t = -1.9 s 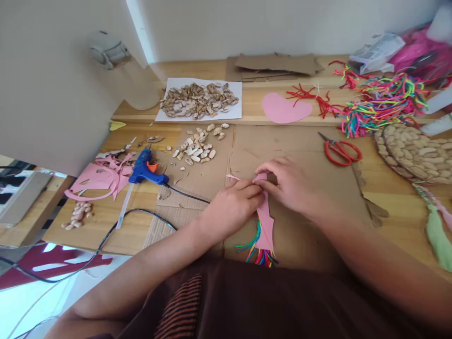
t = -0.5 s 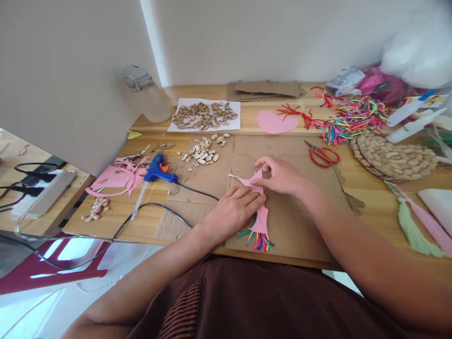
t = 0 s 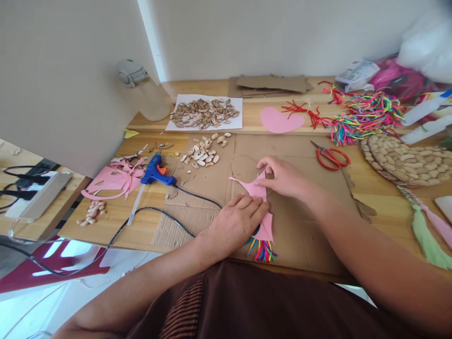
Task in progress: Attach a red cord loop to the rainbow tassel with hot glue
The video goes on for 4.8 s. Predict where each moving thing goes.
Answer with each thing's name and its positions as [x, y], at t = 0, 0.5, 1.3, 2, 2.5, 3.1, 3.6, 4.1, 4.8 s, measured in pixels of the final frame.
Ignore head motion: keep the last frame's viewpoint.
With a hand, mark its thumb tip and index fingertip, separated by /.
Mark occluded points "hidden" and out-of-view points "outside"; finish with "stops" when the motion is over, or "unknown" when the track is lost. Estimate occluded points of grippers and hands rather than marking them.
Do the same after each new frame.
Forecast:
left hand: [259, 217]/[268, 206] [257, 216]/[267, 202] [256, 218]/[267, 205] [252, 216]/[267, 200] [258, 224]/[267, 213] [257, 223]/[267, 213] [258, 224]/[267, 214] [256, 220]/[267, 215] [243, 203]/[255, 200]
right hand: [256, 181]/[259, 170] [254, 183]/[260, 170] [256, 194]/[260, 171] [261, 175]/[264, 171] [257, 191]/[263, 174] [256, 177]/[263, 172] [257, 198]/[260, 176] [253, 177]/[263, 172] [271, 226]/[258, 224]

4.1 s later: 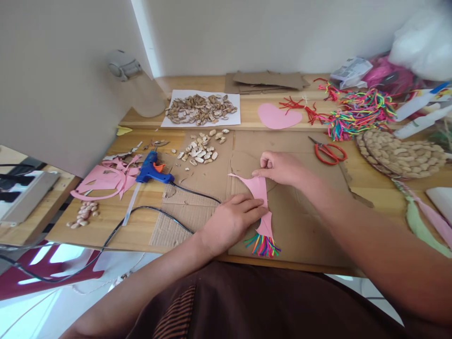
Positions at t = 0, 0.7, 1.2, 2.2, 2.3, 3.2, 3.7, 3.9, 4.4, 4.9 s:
pink paper scrap: [262, 200] [261, 200] [265, 178] [261, 161] [261, 158] [268, 169] [259, 187] [255, 190] stops
left hand: [257, 215]/[268, 210] [244, 199]/[257, 195] [243, 206]/[262, 206] [256, 206]/[266, 193] [255, 205]/[265, 193] [236, 193]/[252, 180] [251, 165]/[252, 167] [253, 172]/[251, 171] [252, 169]/[255, 169] [253, 168]/[263, 161]
right hand: [253, 172]/[262, 168] [273, 220]/[260, 219] [273, 174]/[272, 178] [263, 154]/[262, 156] [263, 150]/[263, 152] [276, 167]/[271, 168] [266, 165]/[266, 160] [266, 162]/[268, 161] [269, 163]/[269, 162] [265, 165]/[263, 168]

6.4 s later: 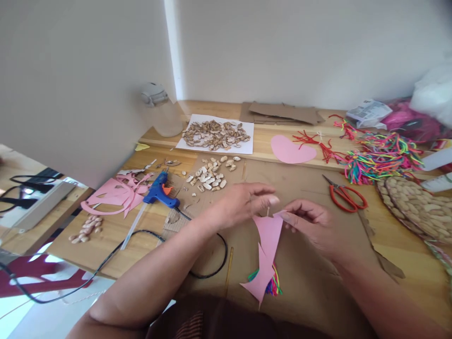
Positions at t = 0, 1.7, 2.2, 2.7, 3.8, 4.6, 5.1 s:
pink paper scrap: [267, 252] [123, 176] [126, 176] stops
rainbow tassel: [273, 282] [273, 282] [273, 282] [273, 282] [272, 306] [274, 305] [268, 297]
left hand: [276, 202]/[277, 195] [120, 156]/[123, 155] [139, 157]/[152, 147] [251, 235]/[270, 236] [271, 292]/[278, 300] [267, 302]/[272, 298] [242, 260]/[264, 255]

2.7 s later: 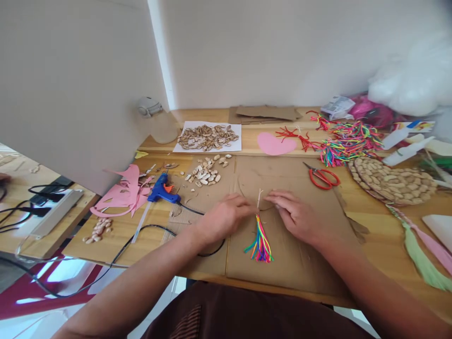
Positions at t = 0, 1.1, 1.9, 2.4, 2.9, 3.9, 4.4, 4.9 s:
rainbow tassel: [260, 242] [265, 269] [274, 264] [260, 258] stops
left hand: [244, 216]/[260, 214] [262, 254]/[268, 259] [259, 263]/[264, 261] [237, 235]/[255, 229] [251, 230]/[264, 220] [253, 232]/[266, 223] [255, 231]/[268, 221] [248, 207]/[259, 203]
right hand: [281, 206]/[263, 199] [270, 231]/[271, 236] [129, 189]/[124, 176] [282, 201]/[278, 198] [274, 211]/[263, 205] [280, 214]/[260, 200] [276, 221]/[268, 196] [284, 201]/[278, 200]

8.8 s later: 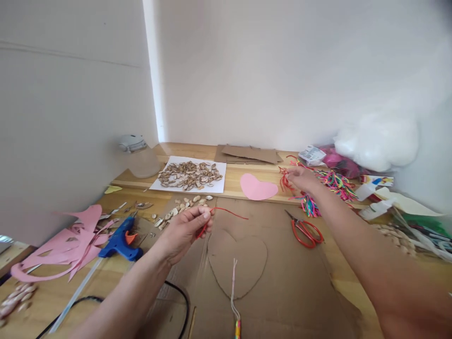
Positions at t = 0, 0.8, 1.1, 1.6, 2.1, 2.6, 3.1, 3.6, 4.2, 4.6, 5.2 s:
single red cord: [215, 213] [235, 250] [233, 252] [223, 239] [224, 238] [225, 237] [221, 249] [235, 246] [228, 240] [223, 240] [225, 243]
left hand: [213, 213]/[211, 218] [236, 261]/[239, 239] [240, 281]/[245, 258] [232, 254]/[234, 231] [234, 254]/[234, 233] [235, 251]/[233, 240] [224, 232]/[224, 239] [218, 226]/[221, 226] [237, 257]/[235, 258] [234, 253]/[229, 256] [236, 257]/[232, 258]
right hand: [286, 172]/[289, 171] [235, 243]/[239, 248] [234, 242]/[238, 247] [226, 269]/[226, 275] [228, 267]/[225, 268] [224, 268]/[229, 273] [221, 275]/[229, 281] [235, 260]/[240, 266] [227, 268]/[230, 274] [233, 264]/[231, 261] [226, 268]/[225, 271]

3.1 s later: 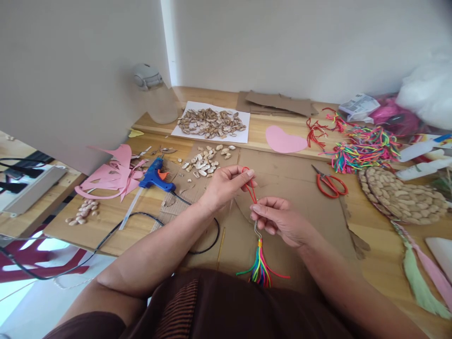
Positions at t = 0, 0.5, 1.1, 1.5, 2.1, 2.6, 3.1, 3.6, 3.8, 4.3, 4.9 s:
single red cord: [251, 187] [265, 185] [257, 181] [253, 181] [254, 184] [254, 183] [259, 187] [264, 189] [270, 183] [268, 184] [277, 182]
left hand: [258, 171]/[253, 180] [251, 166]/[250, 169] [268, 194]/[263, 197] [266, 190]/[257, 194] [266, 195]/[259, 197] [264, 193]/[258, 197] [268, 196]/[270, 195] [264, 184]/[261, 194] [265, 188]/[263, 190] [265, 185]/[266, 194] [258, 181]/[259, 191]
right hand: [251, 206]/[256, 213] [267, 195]/[268, 202] [255, 203]/[256, 209] [263, 200]/[258, 199] [255, 202]/[252, 206] [258, 202]/[252, 205] [258, 202]/[257, 209] [264, 198]/[260, 202] [269, 193]/[265, 196] [269, 193]/[265, 198] [275, 190]/[270, 195]

